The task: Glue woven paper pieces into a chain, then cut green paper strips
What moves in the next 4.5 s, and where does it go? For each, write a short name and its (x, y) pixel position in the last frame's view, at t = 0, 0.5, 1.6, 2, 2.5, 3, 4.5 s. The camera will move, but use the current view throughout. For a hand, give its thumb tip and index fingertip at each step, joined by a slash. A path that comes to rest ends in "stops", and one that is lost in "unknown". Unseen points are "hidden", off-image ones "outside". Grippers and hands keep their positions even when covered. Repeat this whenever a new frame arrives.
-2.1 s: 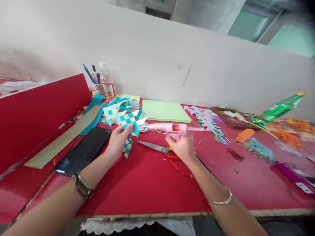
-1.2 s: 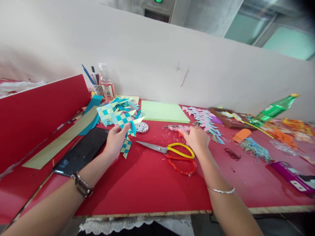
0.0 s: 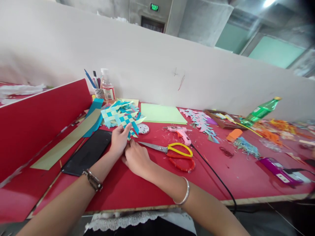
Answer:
teal and yellow woven paper chain: (122, 120) (122, 120) (130, 121) (135, 122) (138, 125) (139, 126) (140, 126)
teal and yellow woven paper piece: (134, 150) (137, 151) (169, 131) (164, 141) (161, 144) stops
left hand: (132, 124)/(132, 129) (130, 123)/(131, 129) (138, 127)/(137, 133) (142, 130)/(141, 137) (145, 132)/(143, 140) (147, 135)/(145, 140) (150, 137)/(149, 139)
right hand: (123, 156)/(126, 149) (141, 153)/(136, 150) (171, 132)/(169, 132) (165, 141)/(163, 136) (162, 143)/(161, 137) (162, 143)/(161, 137) (159, 144)/(157, 143)

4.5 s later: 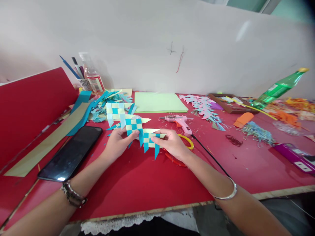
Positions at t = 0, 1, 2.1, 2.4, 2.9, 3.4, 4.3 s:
right hand: (151, 139)/(149, 137) (150, 138)/(150, 137) (153, 135)/(155, 128) (151, 138)/(150, 134) (150, 137)/(150, 136) (152, 136)/(152, 136) (153, 135)/(151, 131)

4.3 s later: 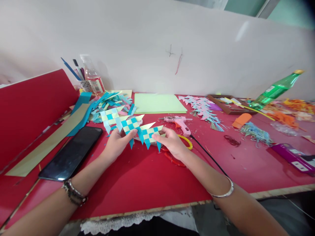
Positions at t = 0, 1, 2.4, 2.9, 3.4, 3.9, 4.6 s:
teal and yellow woven paper chain: (122, 122) (123, 125) (122, 126) (122, 126) (121, 127) stops
left hand: (138, 129)/(136, 133) (140, 133)/(140, 135) (140, 133)/(138, 136) (140, 133)/(138, 136) (141, 134)/(139, 136) stops
right hand: (152, 135)/(151, 132) (150, 138)/(153, 138) stops

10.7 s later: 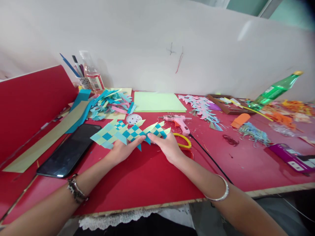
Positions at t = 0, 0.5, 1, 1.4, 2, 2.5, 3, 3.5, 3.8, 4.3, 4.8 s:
teal and yellow woven paper chain: (120, 133) (119, 132) (119, 133) (119, 132) (134, 117) (159, 123) stops
teal and yellow woven paper piece: (157, 131) (157, 130) (156, 131) (156, 131) (165, 124) (171, 121) stops
left hand: (145, 137)/(140, 142) (145, 137)/(143, 137) (146, 139)/(143, 141) (146, 138)/(143, 137) (146, 139)/(140, 137) (143, 137)/(136, 139) (141, 132)/(136, 140) (144, 137)/(140, 143) (145, 140)/(140, 146) (142, 134)/(142, 146) (150, 147)/(146, 159)
right hand: (148, 134)/(150, 137) (149, 133)/(150, 135) (148, 135)/(149, 138) (149, 134)/(148, 135) (158, 126)/(159, 129) (165, 121)/(166, 121) (162, 123)/(163, 123) (162, 123)/(163, 123) (162, 123)/(162, 123) (162, 123)/(162, 123) (161, 124)/(162, 126)

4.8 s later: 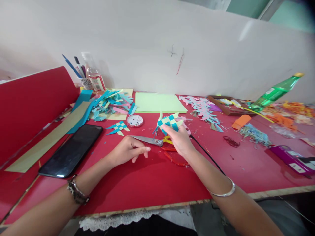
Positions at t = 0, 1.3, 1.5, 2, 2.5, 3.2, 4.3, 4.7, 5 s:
teal and yellow woven paper chain: (159, 123) (150, 133) (147, 137) (148, 136) (147, 138) (151, 140) (141, 137) (145, 135) (148, 139)
teal and yellow woven paper piece: (171, 123) (164, 129) (160, 132) (163, 130) (166, 129) (164, 128) (158, 133) stops
left hand: (151, 148)/(147, 160) (150, 137)/(150, 142) (150, 139)/(148, 137) (144, 135)/(142, 129) (146, 138)/(148, 132) (145, 135)/(147, 138) (140, 131)/(138, 145) (143, 133)/(143, 137) (144, 136)/(143, 141)
right hand: (162, 125)/(163, 126) (156, 132)/(154, 131) (153, 137)/(149, 128) (158, 134)/(154, 127) (161, 132)/(157, 129) (159, 130)/(161, 129) (154, 137)/(150, 136) stops

